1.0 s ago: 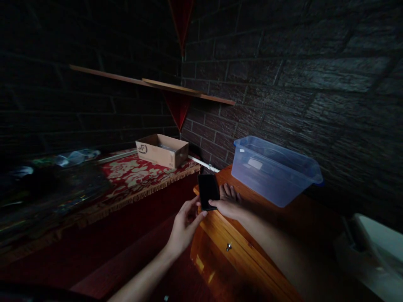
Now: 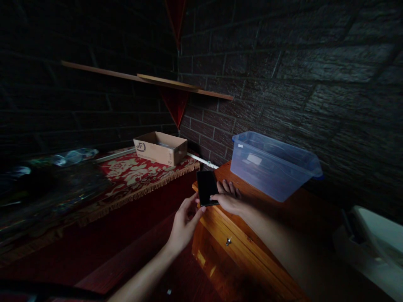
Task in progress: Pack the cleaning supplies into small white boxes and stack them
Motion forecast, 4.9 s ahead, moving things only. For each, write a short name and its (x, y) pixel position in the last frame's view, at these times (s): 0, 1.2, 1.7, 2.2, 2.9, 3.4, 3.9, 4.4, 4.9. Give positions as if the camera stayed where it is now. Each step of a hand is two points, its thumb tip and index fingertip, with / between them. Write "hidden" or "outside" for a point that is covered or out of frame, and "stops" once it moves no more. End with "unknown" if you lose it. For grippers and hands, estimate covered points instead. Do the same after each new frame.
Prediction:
left hand: (203, 208)/(200, 193) (219, 215)/(218, 203) unknown
right hand: (211, 195)/(218, 182) (295, 274)/(279, 247) unknown

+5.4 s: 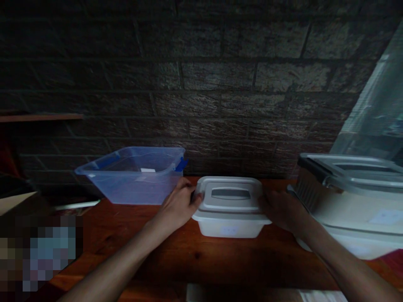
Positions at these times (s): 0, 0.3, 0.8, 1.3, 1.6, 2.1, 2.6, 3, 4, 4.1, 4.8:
white plastic lid with grey handle: (230, 196) (223, 197) (222, 197) (223, 198) (223, 199) (223, 198) (223, 200) (221, 198) (220, 197) (220, 196) (218, 140)
small white box of cleaning supplies: (230, 224) (230, 224) (230, 224) (230, 224) (230, 224) (230, 224) (230, 224) (230, 224) (226, 229) (227, 229) (275, 205)
left hand: (201, 195)/(200, 199) (193, 196)/(194, 200) (187, 198)/(180, 190) (190, 202)/(185, 191) (189, 203)/(183, 192) (193, 202)/(188, 187) (187, 207)/(188, 191) (189, 206)/(188, 188) (193, 207)/(185, 188) (199, 212)/(188, 188) unknown
right hand: (262, 199)/(265, 205) (256, 201)/(258, 205) (258, 201)/(258, 198) (257, 203)/(258, 190) (257, 206)/(259, 192) (257, 205)/(256, 188) (256, 207)/(260, 190) (255, 207)/(257, 187) (256, 206)/(258, 189) (254, 207)/(258, 187) (324, 152)/(297, 129)

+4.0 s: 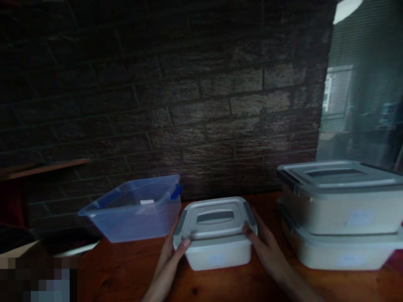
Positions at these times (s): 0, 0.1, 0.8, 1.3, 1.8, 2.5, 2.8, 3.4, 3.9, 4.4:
white plastic lid with grey handle: (215, 219) (214, 217) (187, 170) (299, 92) (320, 120) (312, 130) (319, 129) (312, 131) (322, 129) (327, 129)
small white box of cleaning supplies: (218, 253) (218, 252) (219, 222) (328, 122) (347, 147) (333, 160) (336, 160) (327, 161) (335, 160) (328, 161)
right hand: (246, 224)/(249, 205) (244, 225)/(249, 204) (261, 173)/(250, 154) outside outside outside outside outside outside outside/(392, 199)

